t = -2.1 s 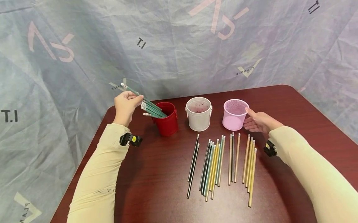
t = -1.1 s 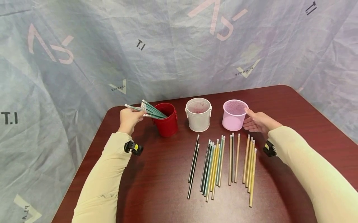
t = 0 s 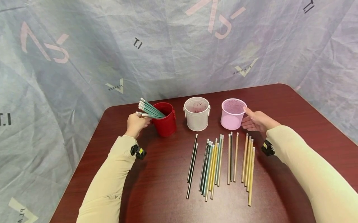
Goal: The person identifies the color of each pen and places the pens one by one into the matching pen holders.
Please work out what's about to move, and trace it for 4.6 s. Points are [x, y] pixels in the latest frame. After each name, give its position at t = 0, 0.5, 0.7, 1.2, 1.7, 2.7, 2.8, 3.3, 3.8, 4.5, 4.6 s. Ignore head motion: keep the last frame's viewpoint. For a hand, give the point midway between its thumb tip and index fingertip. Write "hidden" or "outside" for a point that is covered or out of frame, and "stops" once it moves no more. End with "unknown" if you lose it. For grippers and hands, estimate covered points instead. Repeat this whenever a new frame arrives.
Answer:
black pencil: [192, 158] [192, 158] [192, 158] [192, 159] [192, 156] [179, 89] [181, 88] [191, 98] [191, 101] [190, 105] [190, 105]
left hand: [150, 117] [163, 135] [180, 144] [190, 155] [192, 154] [182, 94] [184, 92] [190, 100] [192, 106] [190, 108] [190, 108]

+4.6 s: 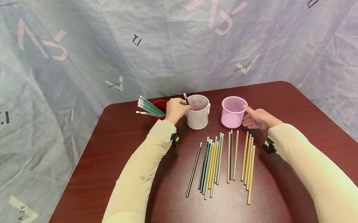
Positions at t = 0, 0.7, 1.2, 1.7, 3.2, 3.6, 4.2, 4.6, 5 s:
black pencil: [189, 104] [200, 100] stops
black pencil: [194, 170] [194, 170] [193, 169] [197, 140] [188, 96] [188, 100] [187, 101] [190, 98] [190, 98]
left hand: [189, 107] [196, 147] [197, 154] [200, 123] [188, 91] [188, 97] [187, 101] [189, 109] [202, 139]

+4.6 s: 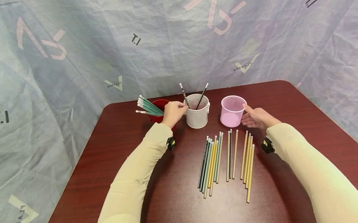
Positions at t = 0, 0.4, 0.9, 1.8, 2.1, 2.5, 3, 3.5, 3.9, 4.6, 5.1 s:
black pencil: [203, 162] [203, 162] [203, 162] [199, 151] [198, 123] [187, 109] [178, 86] [182, 85] [189, 97] [190, 94] [198, 100]
left hand: [188, 108] [201, 138] [203, 153] [203, 144] [199, 118] [185, 103] [176, 81] [182, 80] [189, 94] [191, 93] [198, 104]

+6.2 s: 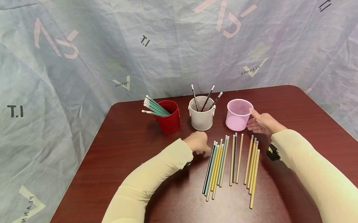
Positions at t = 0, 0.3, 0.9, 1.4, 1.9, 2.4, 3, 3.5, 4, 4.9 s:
black pencil: [209, 167] [209, 167] [207, 167] [206, 155] [196, 138] [169, 99] [167, 74] [187, 86] [195, 98] [192, 107]
left hand: [207, 150] [209, 158] [209, 159] [208, 156] [200, 138] [171, 95] [168, 72] [188, 86] [196, 101] [193, 108]

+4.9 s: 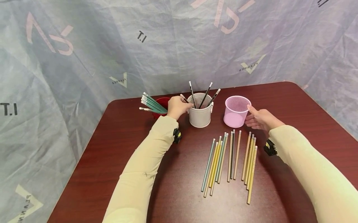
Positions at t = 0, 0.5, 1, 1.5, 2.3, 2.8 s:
green pencil: [208, 165] [208, 165] [208, 165] [209, 167] [193, 127] [155, 82]
left hand: [191, 106] [197, 127] [209, 156] [211, 161] [197, 126] [157, 79]

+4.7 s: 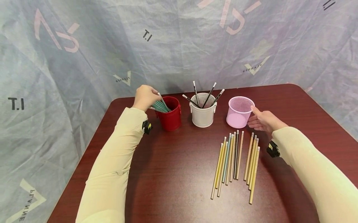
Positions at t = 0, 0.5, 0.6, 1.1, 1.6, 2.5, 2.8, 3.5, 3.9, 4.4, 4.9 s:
yellow pencil: [216, 171] [216, 171] [216, 171] [216, 171] [215, 172] [227, 103] [228, 89] [233, 103] [235, 108] stops
left hand: [159, 97] [185, 109] [196, 123] [213, 159] [217, 161] [227, 104] [229, 90] [236, 102] [235, 105] [227, 118] [222, 152]

